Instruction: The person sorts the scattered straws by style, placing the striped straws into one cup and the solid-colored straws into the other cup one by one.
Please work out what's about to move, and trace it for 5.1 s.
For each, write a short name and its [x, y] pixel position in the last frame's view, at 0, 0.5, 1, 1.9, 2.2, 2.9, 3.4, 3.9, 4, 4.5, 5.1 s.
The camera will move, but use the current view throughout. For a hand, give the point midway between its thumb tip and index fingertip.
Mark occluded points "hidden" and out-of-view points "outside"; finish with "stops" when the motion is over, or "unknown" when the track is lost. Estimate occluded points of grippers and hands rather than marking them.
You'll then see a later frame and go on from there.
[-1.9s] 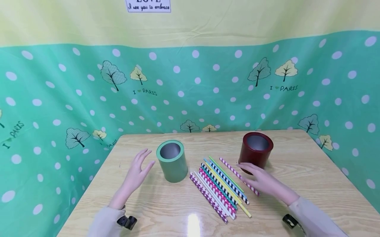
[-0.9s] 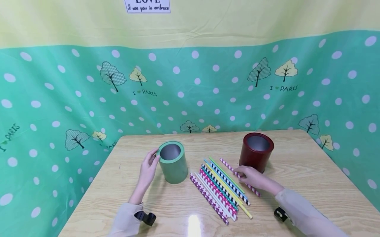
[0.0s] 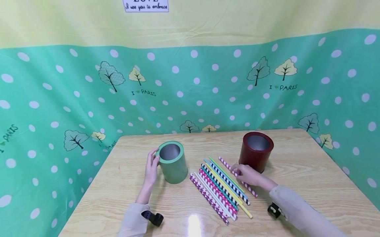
purple and white striped straw: [237, 176] [232, 173] [223, 165] [204, 146] [198, 141] [186, 132] [180, 147] [178, 153] stops
right hand: [231, 175] [227, 170] [219, 163] [203, 147] [196, 142] [182, 134] [179, 139] [192, 150] [194, 152] [203, 160] [211, 167]

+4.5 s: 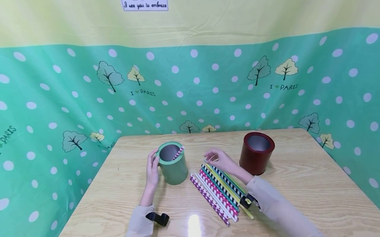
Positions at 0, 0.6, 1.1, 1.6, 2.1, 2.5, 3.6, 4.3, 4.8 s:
black and white striped straw: [229, 182] [229, 182] [229, 182] [229, 182] [230, 185] [232, 184] [231, 182] [228, 176] [221, 169]
right hand: [204, 160] [211, 167] [214, 172] [216, 174] [217, 175] [218, 176] [219, 173] [217, 166] [213, 158]

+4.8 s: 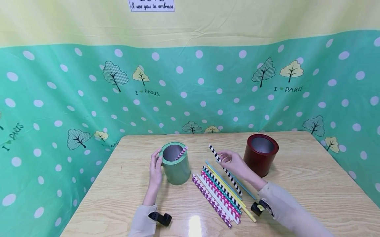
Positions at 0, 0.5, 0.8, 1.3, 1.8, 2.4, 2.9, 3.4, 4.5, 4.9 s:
black and white striped straw: [226, 170] [217, 163] [212, 156] [205, 146] [199, 139] [190, 135] [187, 141] [181, 152] stops
right hand: [217, 159] [212, 152] [209, 148] [206, 141] [203, 135] [191, 132] [189, 134] [197, 141] [207, 164] [210, 169]

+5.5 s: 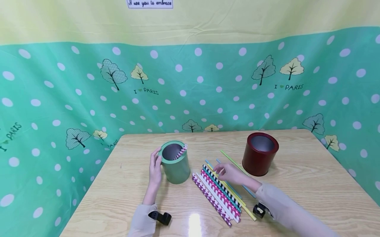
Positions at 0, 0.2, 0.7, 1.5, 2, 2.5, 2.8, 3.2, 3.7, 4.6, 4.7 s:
wide yellow straw: [230, 190] [230, 190] [230, 190] [231, 190] [234, 190] [234, 190] [234, 190] [232, 187] [230, 185] [221, 171] [219, 169]
right hand: [214, 176] [215, 177] [216, 179] [218, 182] [217, 182] [216, 181] [216, 180] [215, 175] [214, 171] [211, 159] [211, 157]

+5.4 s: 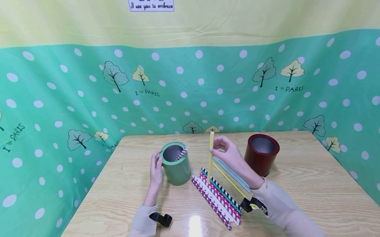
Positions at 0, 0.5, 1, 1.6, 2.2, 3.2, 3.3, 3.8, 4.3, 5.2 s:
wide yellow straw: [210, 158] [203, 150] [197, 143] [191, 144] [179, 155] stops
right hand: [210, 146] [207, 141] [203, 136] [195, 141] [193, 143] [206, 164] [207, 166] [210, 175] [211, 179] [212, 182]

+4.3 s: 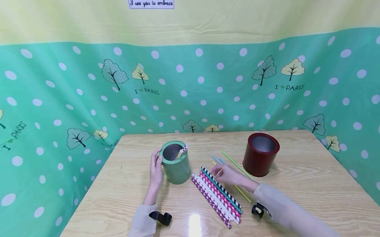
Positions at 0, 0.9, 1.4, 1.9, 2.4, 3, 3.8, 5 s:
black and white striped straw: [221, 186] [221, 186] [222, 187] [223, 187] [223, 186] [222, 182] [217, 176] [210, 150]
right hand: [211, 178] [212, 181] [213, 183] [213, 184] [214, 182] [214, 175] [212, 168] [209, 146]

